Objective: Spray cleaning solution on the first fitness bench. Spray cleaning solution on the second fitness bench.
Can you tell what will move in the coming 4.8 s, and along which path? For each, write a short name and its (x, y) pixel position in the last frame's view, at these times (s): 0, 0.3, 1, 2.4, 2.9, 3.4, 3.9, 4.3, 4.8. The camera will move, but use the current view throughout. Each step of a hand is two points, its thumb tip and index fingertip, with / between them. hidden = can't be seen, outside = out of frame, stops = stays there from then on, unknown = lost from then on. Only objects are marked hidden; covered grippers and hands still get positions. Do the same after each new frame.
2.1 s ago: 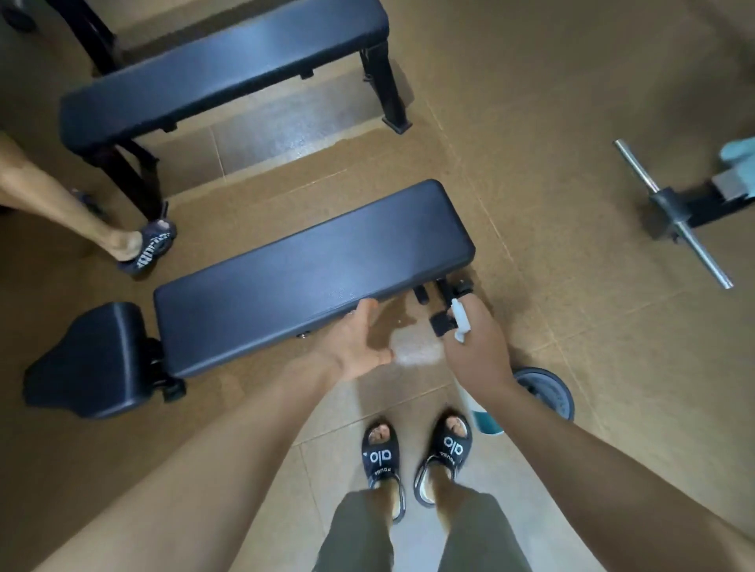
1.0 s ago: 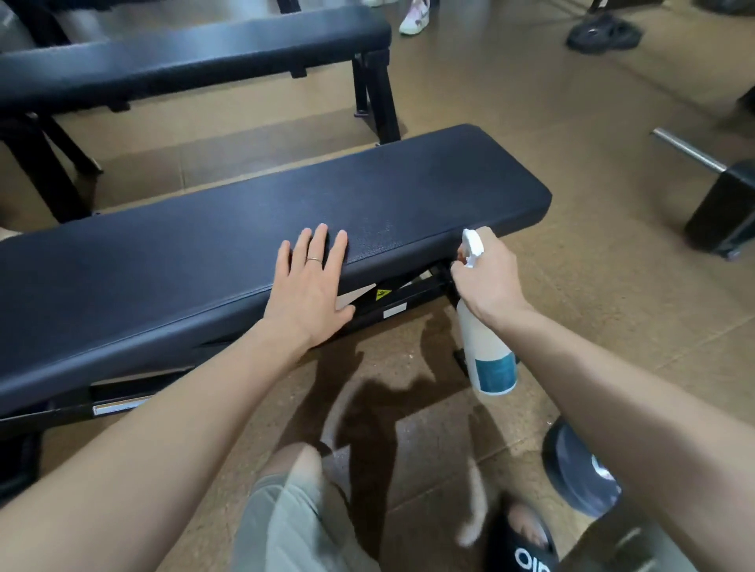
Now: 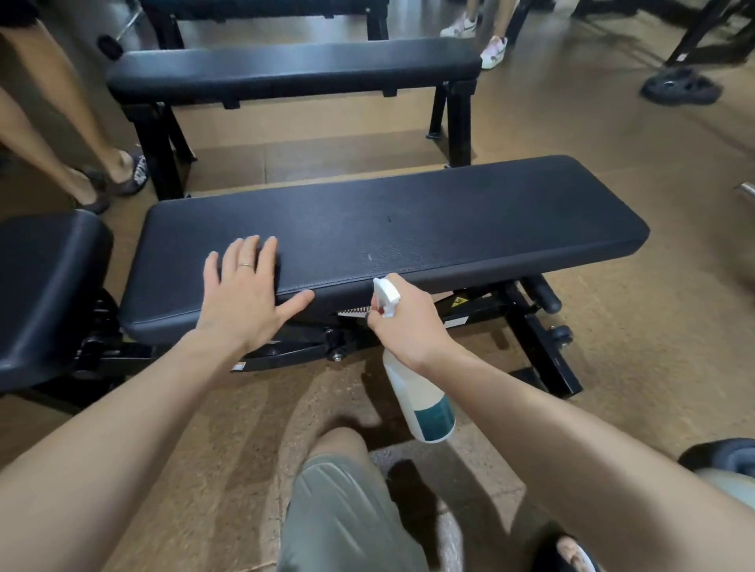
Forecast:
white spray bottle with teal label: (410, 375) (371, 373) (318, 381) outside outside hidden outside outside outside
left hand: (309, 290)/(266, 241) (283, 287)/(226, 265) (208, 300)/(138, 272) outside outside unknown
right hand: (378, 311)/(381, 309) (338, 309)/(344, 306) (273, 318)/(283, 313) outside outside unknown

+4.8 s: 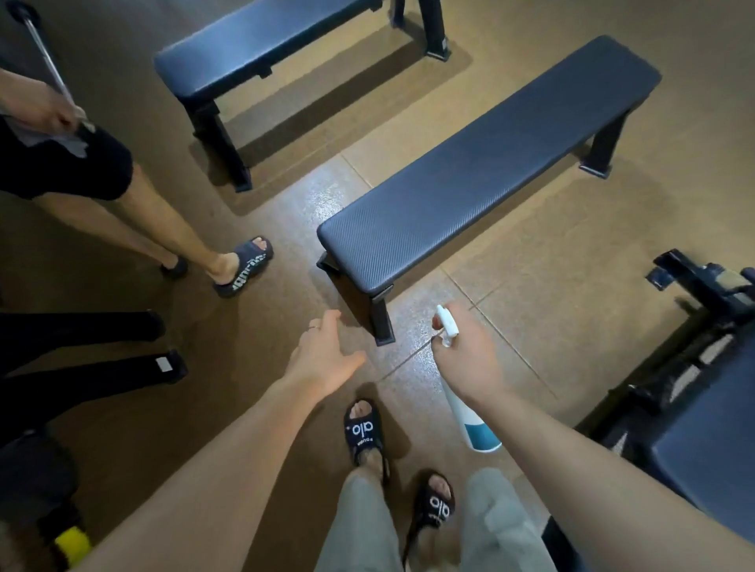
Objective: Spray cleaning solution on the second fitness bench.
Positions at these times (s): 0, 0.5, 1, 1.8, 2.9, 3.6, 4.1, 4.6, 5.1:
white spray bottle with teal label: (466, 393) (420, 310) (433, 291) (480, 258) (569, 193) (605, 156) (657, 126) outside outside
left hand: (363, 350)/(340, 309) (390, 283)/(374, 260) (408, 267)/(387, 250) (444, 241)/(435, 226) (537, 171)/(526, 162) (569, 148)/(566, 130) (602, 126)/(585, 119) outside outside
right hand: (442, 340)/(437, 328) (408, 284)/(407, 277) (421, 266)/(421, 260) (477, 231)/(479, 222) (570, 165)/(574, 156) (613, 126)/(613, 122) (660, 98)/(659, 89) outside outside

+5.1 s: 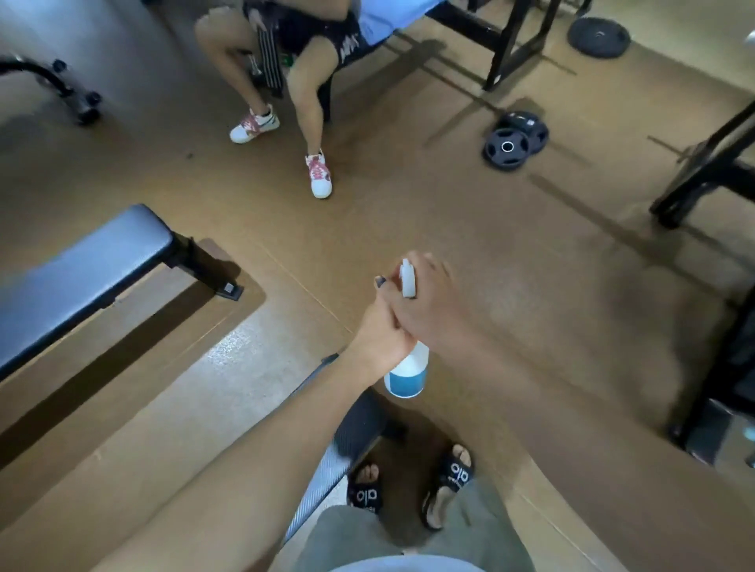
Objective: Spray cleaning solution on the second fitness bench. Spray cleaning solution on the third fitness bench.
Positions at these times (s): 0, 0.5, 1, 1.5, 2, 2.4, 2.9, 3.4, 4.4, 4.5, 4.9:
white spray bottle with teal label: (407, 344) (351, 217) (255, 200) (144, 182) (140, 247) (146, 280) (125, 310) (89, 344) (30, 391) (19, 401) outside
left hand: (416, 320)/(423, 291) (335, 163)/(323, 164) (223, 167)/(215, 175) (106, 152)/(106, 167) (125, 225)/(120, 232) (128, 254)/(134, 268) (94, 284)/(105, 295) (46, 324)/(58, 333) outside outside outside
right hand: (382, 280)/(399, 285) (377, 172)/(372, 170) (277, 126)/(275, 131) (156, 139)/(151, 140) (148, 222)/(145, 218) (153, 244)/(150, 234) (150, 243)/(151, 235) (78, 282)/(80, 274) (11, 371)/outside (2, 376)/outside outside

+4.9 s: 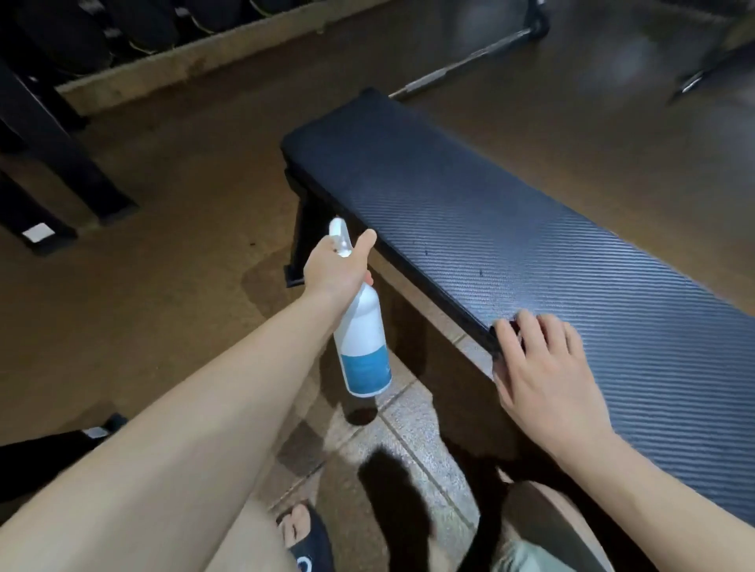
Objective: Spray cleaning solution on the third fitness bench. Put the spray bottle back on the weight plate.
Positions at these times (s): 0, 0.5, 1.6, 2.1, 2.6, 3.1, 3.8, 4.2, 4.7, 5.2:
white spray bottle with teal label: (359, 320) (317, 271) outside hidden hidden hidden hidden hidden hidden hidden
left hand: (366, 230)/(346, 243) (331, 190)/(322, 206) outside unknown
right hand: (508, 357)/(515, 328) (382, 266)/(393, 241) outside unknown

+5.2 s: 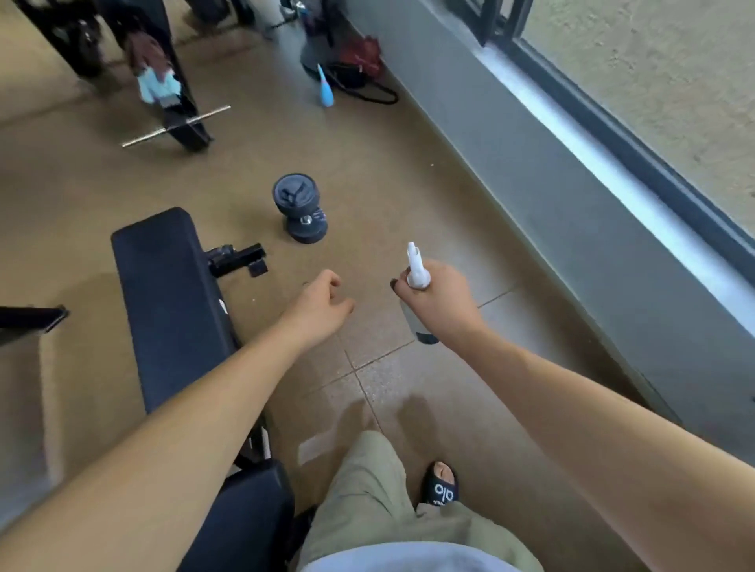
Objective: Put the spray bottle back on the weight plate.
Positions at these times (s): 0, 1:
white spray bottle with teal label: (419, 301) (329, 224)
left hand: (353, 297)/(342, 285) (323, 231)/(316, 228)
right hand: (401, 282)/(420, 293) (323, 220)/(327, 222)

